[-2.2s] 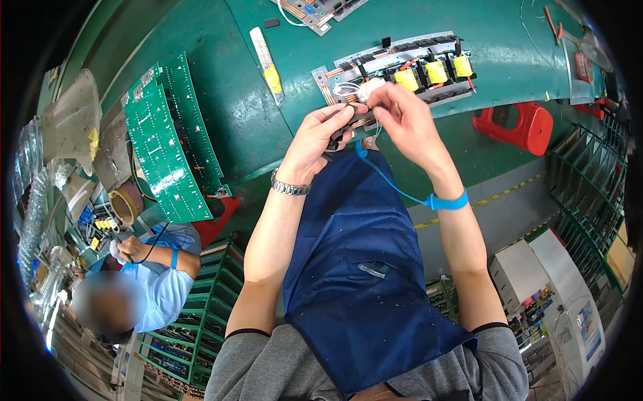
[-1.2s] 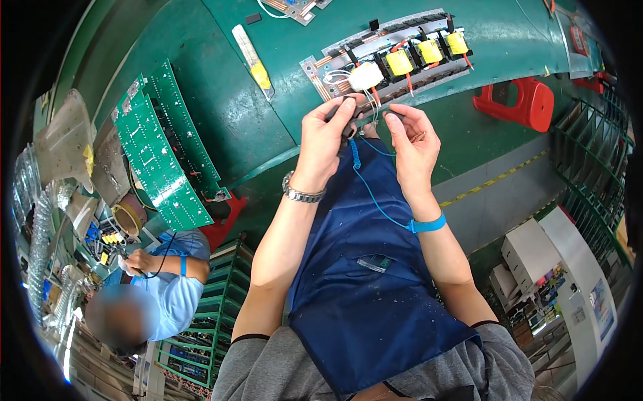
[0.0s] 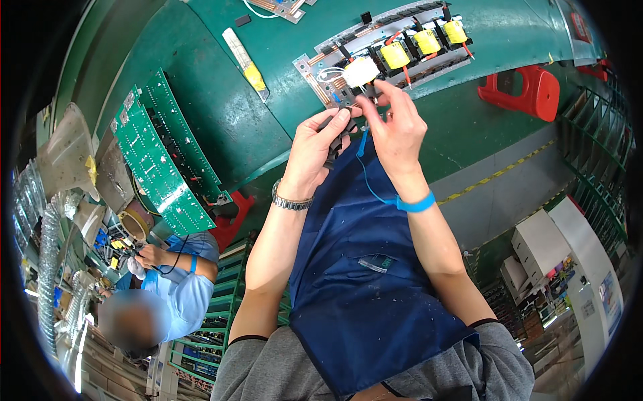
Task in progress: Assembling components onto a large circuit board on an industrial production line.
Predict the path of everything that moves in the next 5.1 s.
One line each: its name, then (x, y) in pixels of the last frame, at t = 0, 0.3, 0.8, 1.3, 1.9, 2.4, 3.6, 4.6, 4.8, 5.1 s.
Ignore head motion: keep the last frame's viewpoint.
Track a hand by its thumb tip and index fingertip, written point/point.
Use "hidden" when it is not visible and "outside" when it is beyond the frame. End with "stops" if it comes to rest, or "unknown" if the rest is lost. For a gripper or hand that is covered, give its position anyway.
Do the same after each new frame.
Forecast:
bunch of short black sleeves: (339, 140) (351, 159) (371, 154) (369, 146) (365, 146) (363, 145) (380, 147) (373, 146) (377, 147) (387, 146)
short black sleeve: hidden (376, 132) (397, 114) (415, 100) (414, 99) hidden (406, 125) (409, 92) (409, 84) (408, 82)
left hand: (346, 112)/(358, 112) (370, 131)/(375, 141) (396, 132)/(394, 137) (386, 118)/(388, 128) (381, 115)/(385, 125) (378, 112)/(383, 123) (395, 119)/(396, 127) (386, 115)/(392, 127) (389, 114)/(395, 127) (392, 106)/(406, 126)
right hand: (366, 100)/(380, 85) (378, 142)/(374, 124) (399, 140)/(400, 128) (410, 105)/(418, 100) (406, 104)/(417, 100) (412, 94)/(422, 84) (405, 129)/(408, 119) (405, 95)/(412, 97) (402, 88)/(411, 92) (406, 112)/(422, 110)

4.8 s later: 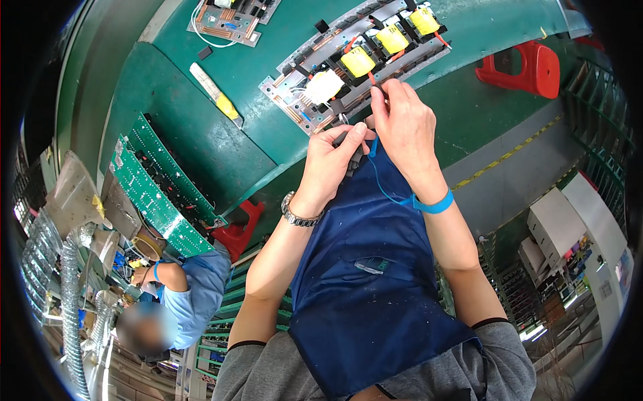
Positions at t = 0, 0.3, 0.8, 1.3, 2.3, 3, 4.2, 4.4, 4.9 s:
bunch of short black sleeves: (355, 159) (363, 158) (377, 151) (398, 135) (403, 130) (374, 124) (249, 124) (226, 116) (185, 104)
short black sleeve: hidden hidden hidden (422, 112) (442, 56) (454, 58) hidden hidden hidden
left hand: (362, 124)/(373, 136) (364, 116)/(383, 134) (372, 101)/(398, 121) (413, 104)/(417, 116) (415, 97)/(423, 114) (378, 76)/(393, 81) (216, 103)/(236, 102) (176, 92)/(178, 98) (226, 91)/(195, 87)
right hand: (374, 93)/(386, 96) (377, 122)/(396, 116) (393, 135)/(395, 129) (425, 117)/(429, 104) (445, 58)/(442, 51) (455, 63)/(455, 59) (426, 101)/(420, 83) (440, 71)/(438, 61) (412, 79)/(412, 68)

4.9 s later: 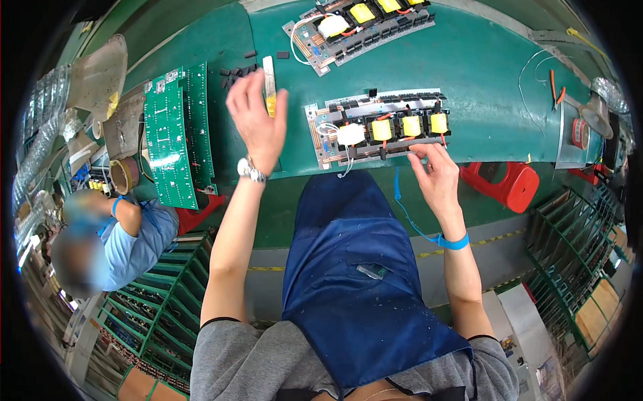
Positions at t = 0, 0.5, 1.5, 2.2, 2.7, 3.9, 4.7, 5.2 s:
left hand: (282, 94)/(265, 77) (346, 160)/(353, 148) (391, 151)/(392, 145) (375, 166)/(379, 144) (344, 160)/(355, 147) (342, 162)/(357, 149) (341, 153)/(354, 145) (358, 156)/(359, 150)
right hand: (410, 157)/(414, 149) (382, 150)/(382, 155) (405, 146)/(407, 141) (394, 158)/(397, 150) (392, 158)/(380, 145) (396, 160)/(388, 153) (396, 158)/(388, 149) (382, 154)/(385, 147)

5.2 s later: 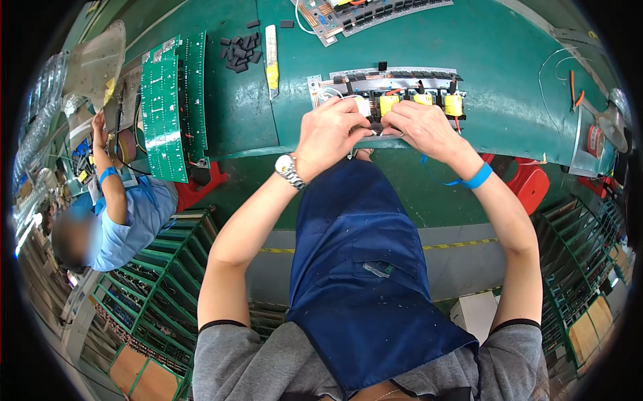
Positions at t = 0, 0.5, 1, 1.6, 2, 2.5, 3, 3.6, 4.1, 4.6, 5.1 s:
short black sleeve: hidden hidden hidden hidden hidden hidden hidden hidden hidden (416, 140) (444, 135)
left hand: (363, 134)/(364, 127) (367, 128)/(362, 125) (393, 136)/(392, 120) (429, 139)/(425, 136) (424, 129)/(426, 121) (429, 131)/(425, 125) (430, 125)/(426, 122) (430, 124)/(428, 120) (431, 131)/(430, 116) (412, 138)/(415, 129) (423, 126)/(427, 120)
right hand: (390, 134)/(393, 126) (381, 124)/(391, 123) (460, 129)/(460, 129) (446, 129)/(447, 133) (448, 135)/(449, 123) (444, 130)/(450, 123) (443, 127)/(452, 125) (448, 125)/(454, 119) (446, 139)/(453, 139) (419, 144)/(426, 141) (446, 136)/(447, 131)

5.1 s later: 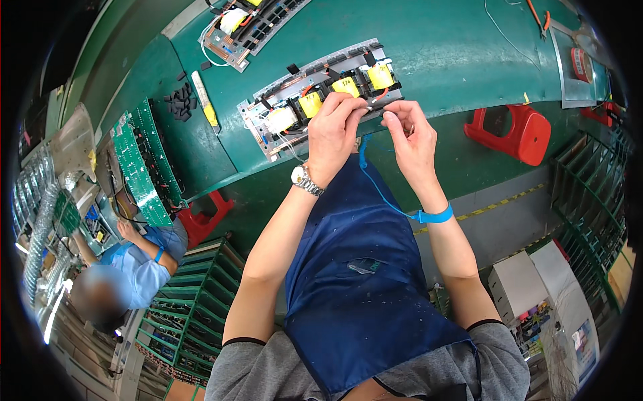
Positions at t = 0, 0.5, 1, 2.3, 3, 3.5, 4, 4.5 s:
short black sleeve: (385, 113) (368, 105) hidden hidden hidden hidden hidden hidden
left hand: (360, 111)/(362, 104) (360, 116)/(361, 101) (365, 112)/(361, 104) (367, 108)/(364, 101) (313, 93)/(313, 89) (319, 93)/(317, 90) (319, 90)/(316, 88) (315, 88)/(315, 87)
right hand: (387, 114)/(388, 108) (364, 109)/(371, 100) (383, 104)/(381, 94) (381, 102)/(381, 95) (337, 80)/(336, 72) (335, 82)/(340, 79) (334, 80)/(332, 79) (330, 85)/(329, 81)

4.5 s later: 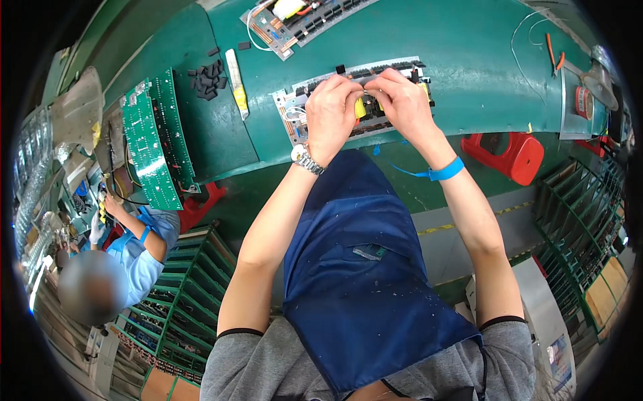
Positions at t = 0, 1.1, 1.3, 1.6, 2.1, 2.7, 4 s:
left hand: (359, 91)/(358, 89) (335, 136)/(334, 123) (325, 118)/(317, 106) (318, 98)/(307, 92) (317, 100)/(307, 97) (412, 210)/(407, 197) (330, 131)/(336, 136)
right hand: (373, 90)/(372, 86) (355, 130)/(356, 123) (365, 118)/(367, 111) (386, 90)/(387, 85) (415, 76)/(417, 70) (418, 138)/(387, 150) (338, 134)/(338, 126)

